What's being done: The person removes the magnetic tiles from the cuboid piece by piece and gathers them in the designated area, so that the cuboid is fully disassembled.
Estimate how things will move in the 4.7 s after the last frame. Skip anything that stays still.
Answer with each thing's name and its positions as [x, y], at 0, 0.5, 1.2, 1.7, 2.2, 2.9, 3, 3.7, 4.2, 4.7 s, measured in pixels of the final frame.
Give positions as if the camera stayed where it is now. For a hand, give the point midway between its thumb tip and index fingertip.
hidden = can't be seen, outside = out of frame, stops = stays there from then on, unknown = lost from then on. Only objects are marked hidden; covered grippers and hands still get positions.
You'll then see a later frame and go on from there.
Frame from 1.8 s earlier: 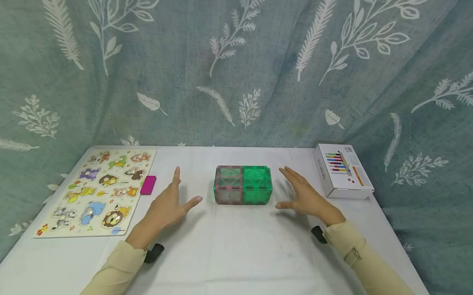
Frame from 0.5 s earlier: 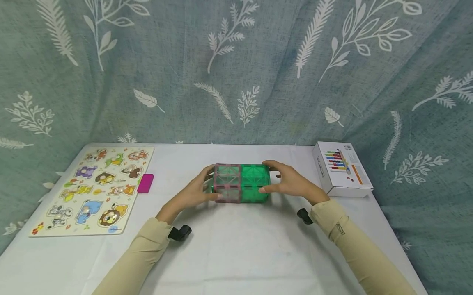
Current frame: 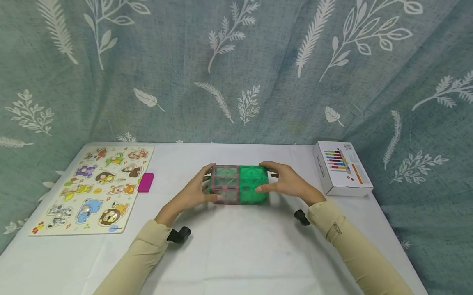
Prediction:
green square magnetic tile: [253, 176] [252, 177] [253, 177] [252, 178] [252, 178] [252, 175] [252, 174] [252, 166] [252, 161] [253, 162]
right hand: [249, 176] [248, 177] [248, 177] [248, 178] [248, 178] [249, 172] [248, 171] [251, 158] [251, 154] [242, 167]

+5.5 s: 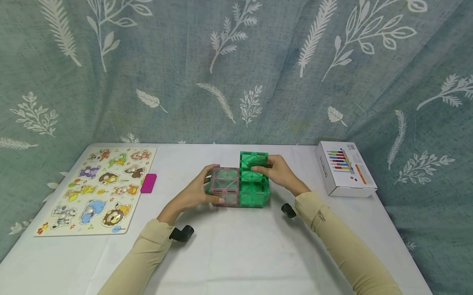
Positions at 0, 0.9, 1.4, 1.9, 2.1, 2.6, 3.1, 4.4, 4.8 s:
pink and green magnetic tile cuboid: [239, 188] [233, 194] [225, 198] [209, 204] [204, 206] stops
green square magnetic tile: [254, 161] [246, 158] [247, 156] [240, 156] [238, 156] [234, 154] [232, 154] stops
green square magnetic tile: hidden [263, 193] [255, 196] [240, 201] [236, 203] stops
green square magnetic tile: [253, 177] [248, 181] [239, 185] [223, 189] [219, 191] stops
left hand: [212, 181] [207, 188] [197, 193] [180, 202] [175, 205] stops
right hand: [248, 171] [237, 167] [240, 155] [236, 155] [235, 155] [230, 157] [228, 160] [230, 164] [226, 169]

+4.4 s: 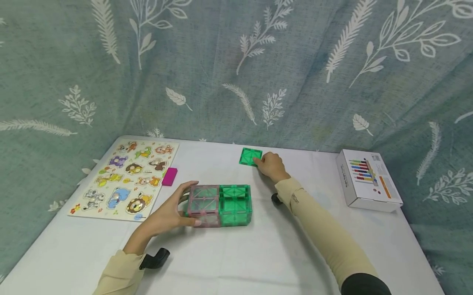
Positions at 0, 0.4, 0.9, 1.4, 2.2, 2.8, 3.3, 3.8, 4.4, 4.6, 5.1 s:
right hand: [249, 164] [244, 169] [230, 175] [228, 188] [231, 193] [232, 194] [232, 193] [236, 193] [238, 196] stops

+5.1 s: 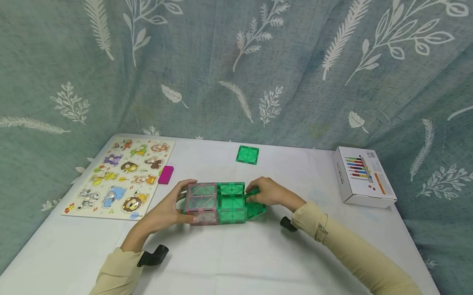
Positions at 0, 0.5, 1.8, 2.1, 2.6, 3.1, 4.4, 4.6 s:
green square magnetic tile: [255, 207] [259, 210] [261, 211] [263, 213] [265, 208] [269, 188] [275, 161] [274, 160]
right hand: [237, 197] [240, 201] [245, 201] [248, 202] [254, 196] [262, 177] [273, 162] [273, 163]

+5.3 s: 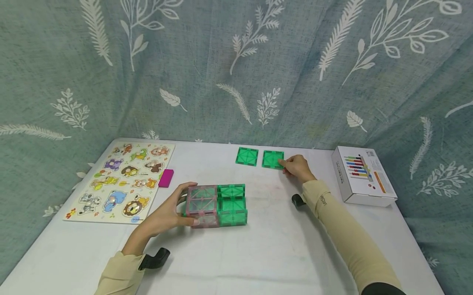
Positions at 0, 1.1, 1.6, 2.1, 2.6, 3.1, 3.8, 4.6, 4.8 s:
left hand: [189, 201] [188, 202] [187, 201] [188, 200] [187, 197] [188, 195] [188, 189] stops
right hand: [272, 164] [271, 163] [271, 163] [273, 163] [263, 159] [239, 169] [220, 188] [215, 196] [217, 198]

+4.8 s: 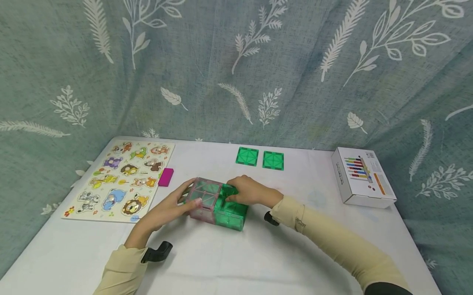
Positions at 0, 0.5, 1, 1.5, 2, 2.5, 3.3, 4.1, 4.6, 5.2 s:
green square magnetic tile: [233, 193] [232, 192] [232, 193] [232, 193] [234, 192] [239, 187] [250, 188] [264, 183] [282, 173] [303, 162]
right hand: [217, 198] [218, 195] [218, 196] [218, 195] [219, 192] [224, 185] [238, 185] [258, 175] [276, 169] [296, 161]

